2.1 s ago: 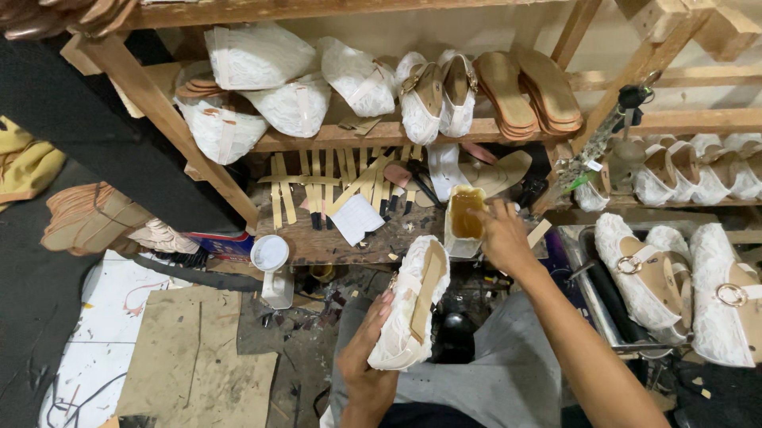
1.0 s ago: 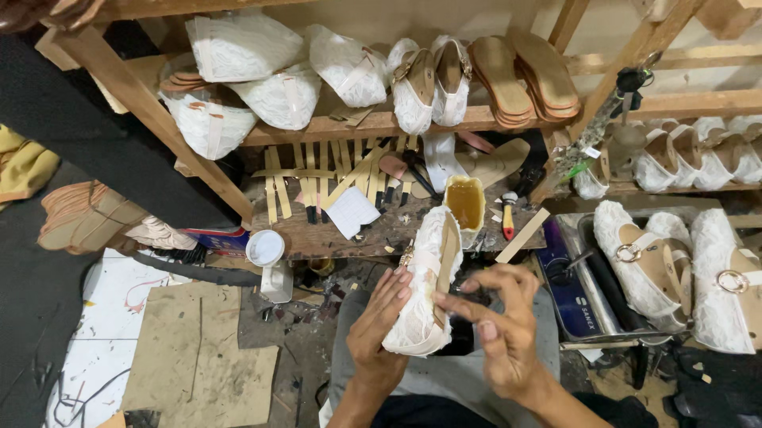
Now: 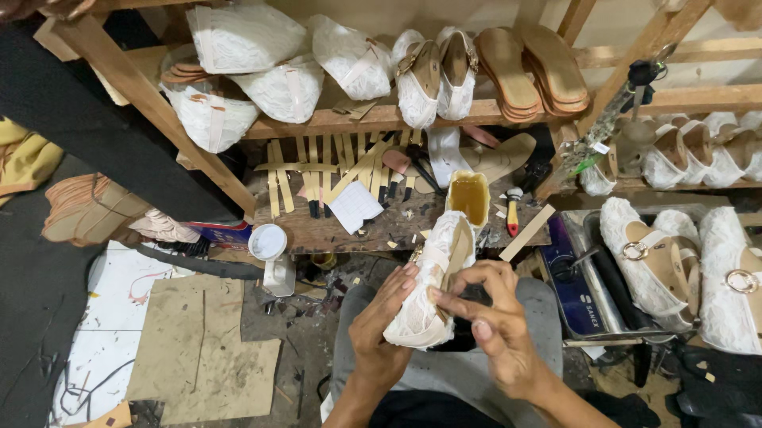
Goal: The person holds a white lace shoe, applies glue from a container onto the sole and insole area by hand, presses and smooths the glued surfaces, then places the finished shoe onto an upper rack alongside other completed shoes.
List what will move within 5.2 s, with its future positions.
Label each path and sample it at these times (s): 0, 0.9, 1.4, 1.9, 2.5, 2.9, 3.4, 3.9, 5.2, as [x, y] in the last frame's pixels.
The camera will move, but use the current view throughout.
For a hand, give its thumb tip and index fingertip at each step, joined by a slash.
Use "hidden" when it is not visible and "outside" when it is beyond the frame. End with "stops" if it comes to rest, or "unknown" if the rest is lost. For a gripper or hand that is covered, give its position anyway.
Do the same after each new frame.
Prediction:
white lace shoe: [433, 283] [435, 295] [438, 312] [436, 312] [437, 312] [439, 309] [431, 292] [427, 286] [419, 285]
left hand: [430, 315]/[414, 280] [425, 320]/[416, 274] [433, 336]/[425, 280] [436, 339]/[428, 283] [431, 338]/[428, 283] [429, 335]/[424, 283] [426, 321]/[418, 286] [423, 320]/[415, 291] [419, 320]/[407, 293]
right hand: [476, 321]/[435, 292] [472, 337]/[433, 308] [469, 337]/[436, 303] [478, 335]/[440, 303] [476, 346]/[441, 314] [479, 332]/[442, 310] [481, 332]/[444, 311] [479, 323]/[441, 306] [472, 320]/[440, 286]

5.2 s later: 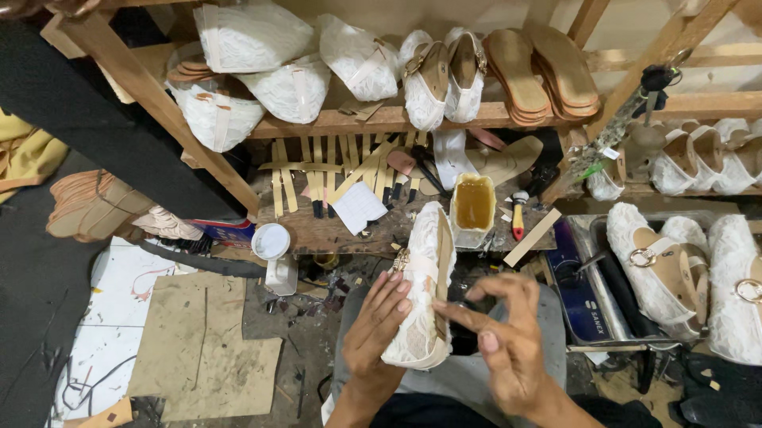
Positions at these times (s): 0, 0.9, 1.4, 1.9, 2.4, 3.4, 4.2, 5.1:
white lace shoe: [424, 289] [426, 294] [430, 297] [434, 303] [435, 310] [426, 298] [432, 308] [378, 329]
left hand: [423, 325]/[412, 298] [427, 331]/[413, 301] [428, 329]/[415, 299] [426, 333]/[417, 294] [427, 340]/[420, 298] [421, 333]/[416, 306] [429, 346]/[418, 315] [314, 293]/[333, 266]
right hand: [478, 327]/[445, 291] [480, 334]/[444, 308] [477, 347]/[442, 318] [475, 352]/[442, 321] [470, 359]/[442, 330] [482, 349]/[446, 322] [475, 309]/[450, 284] [490, 223]/[468, 195]

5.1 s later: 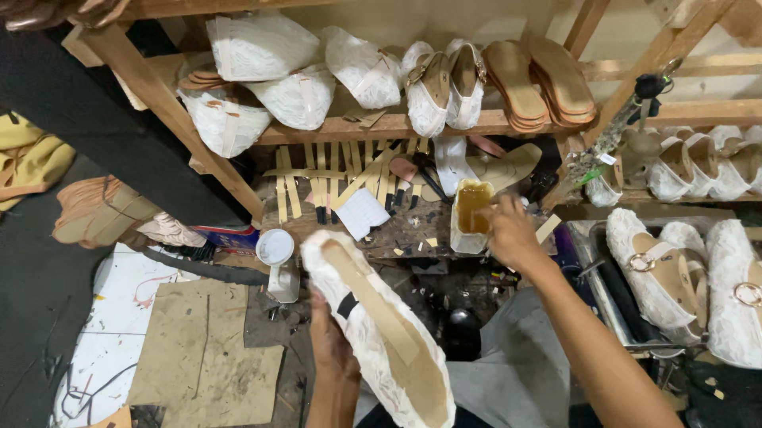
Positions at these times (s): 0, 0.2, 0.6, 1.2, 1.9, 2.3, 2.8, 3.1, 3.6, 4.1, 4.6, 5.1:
white lace shoe: [381, 333] [399, 339] [431, 344] [429, 345] [432, 345] [432, 347] [433, 350] [432, 350] [432, 351] [431, 347] [416, 333] [411, 335]
left hand: [318, 297]/[336, 270] [346, 294]/[365, 274] [384, 302]/[402, 274] [391, 301]/[406, 275] [396, 298]/[410, 281] [396, 297]/[415, 282] [400, 302]/[418, 284] [399, 304]/[418, 284] [402, 306]/[417, 284] [401, 305]/[414, 284] [379, 294]/[404, 282] [383, 302]/[393, 272]
right hand: [491, 229]/[470, 201] [489, 233]/[471, 220] [476, 305]/[451, 261] [459, 321]/[440, 269] [445, 314]/[430, 274] [450, 318]/[434, 280] [457, 318]/[434, 287] [458, 317]/[434, 287] [462, 313]/[439, 283] [459, 307]/[437, 276] [486, 221]/[471, 195] [485, 258]/[468, 239]

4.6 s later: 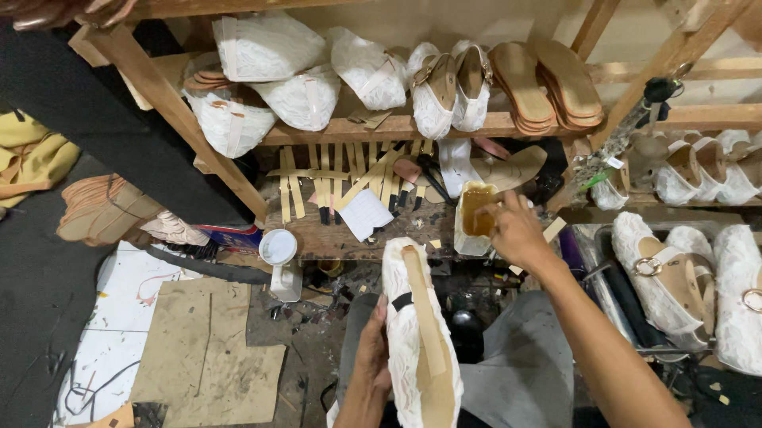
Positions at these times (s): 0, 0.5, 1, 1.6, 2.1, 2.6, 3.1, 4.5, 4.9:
left hand: [382, 296]/[408, 284] [386, 304]/[396, 274] [394, 303]/[395, 275] [396, 305]/[404, 273] [393, 303]/[409, 276] [393, 303]/[407, 276] [390, 300]/[406, 278] [399, 307]/[408, 279] [402, 306]/[412, 279]
right hand: [490, 223]/[476, 197] [490, 261]/[473, 242] [460, 307]/[445, 264] [460, 304]/[436, 269] [455, 309]/[436, 274] [450, 310]/[430, 276] [451, 324]/[432, 288] [454, 310]/[447, 284] [464, 307]/[449, 277]

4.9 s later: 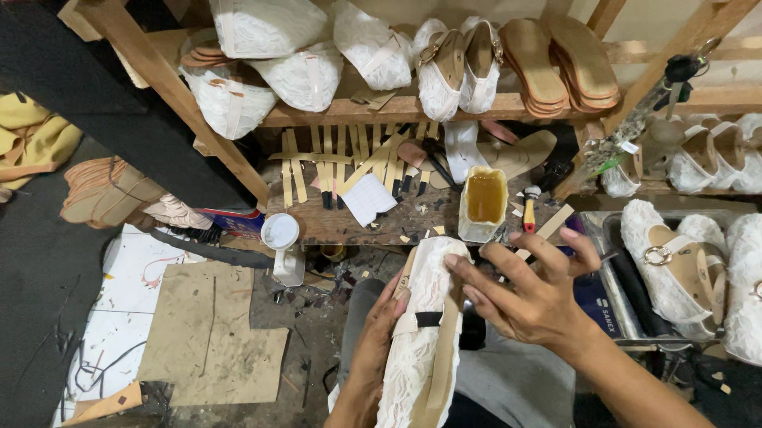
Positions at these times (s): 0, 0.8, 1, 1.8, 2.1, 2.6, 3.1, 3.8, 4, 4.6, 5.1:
white lace shoe: [424, 333] [426, 332] [425, 332] [427, 355] [424, 374] [422, 395] [423, 357] [399, 322] [402, 319] [412, 322] [410, 324]
left hand: [405, 292]/[415, 265] [404, 295]/[413, 264] [404, 296]/[412, 263] [403, 317]/[411, 275] [399, 338]/[408, 294] [396, 360]/[410, 312] [395, 325]/[416, 292] [369, 295]/[382, 267] [371, 296]/[380, 268] [382, 302]/[389, 267] [380, 299]/[394, 268]
right hand: [468, 294]/[453, 263] [470, 297]/[457, 268] [468, 306]/[451, 278] [477, 332]/[459, 302] [471, 361]/[455, 329] [456, 399]/[445, 372] [471, 345]/[454, 324] [499, 216]/[481, 204] [495, 257]/[473, 241] [460, 305]/[434, 262] [455, 313]/[433, 278]

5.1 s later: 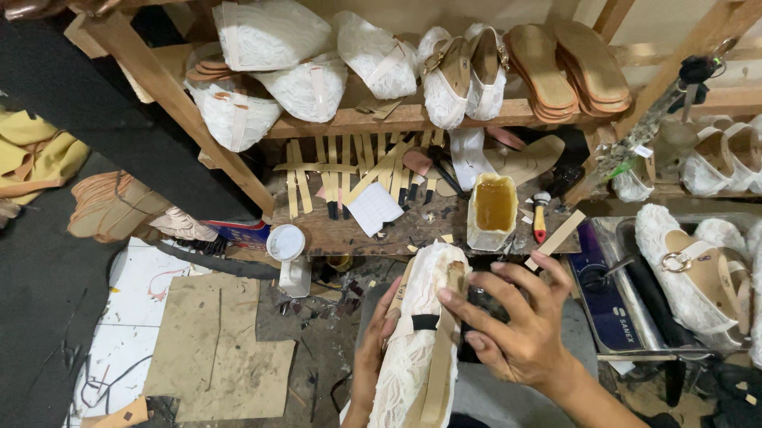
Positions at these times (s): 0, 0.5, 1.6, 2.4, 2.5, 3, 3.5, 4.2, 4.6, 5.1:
left hand: [389, 312]/[402, 279] [387, 312]/[405, 278] [378, 313]/[404, 276] [393, 314]/[406, 275] [393, 314]/[407, 276] [389, 313]/[404, 274] [389, 312]/[404, 272] [394, 312]/[405, 273] [395, 315]/[407, 277] [374, 317]/[420, 303]
right hand: [468, 326]/[444, 290] [466, 342]/[447, 308] [504, 244]/[490, 236] [467, 329]/[446, 292] [469, 328]/[446, 294] [460, 351]/[444, 313] [459, 372]/[440, 335] [462, 362]/[441, 328] [464, 345]/[446, 311] [508, 216]/[486, 189]

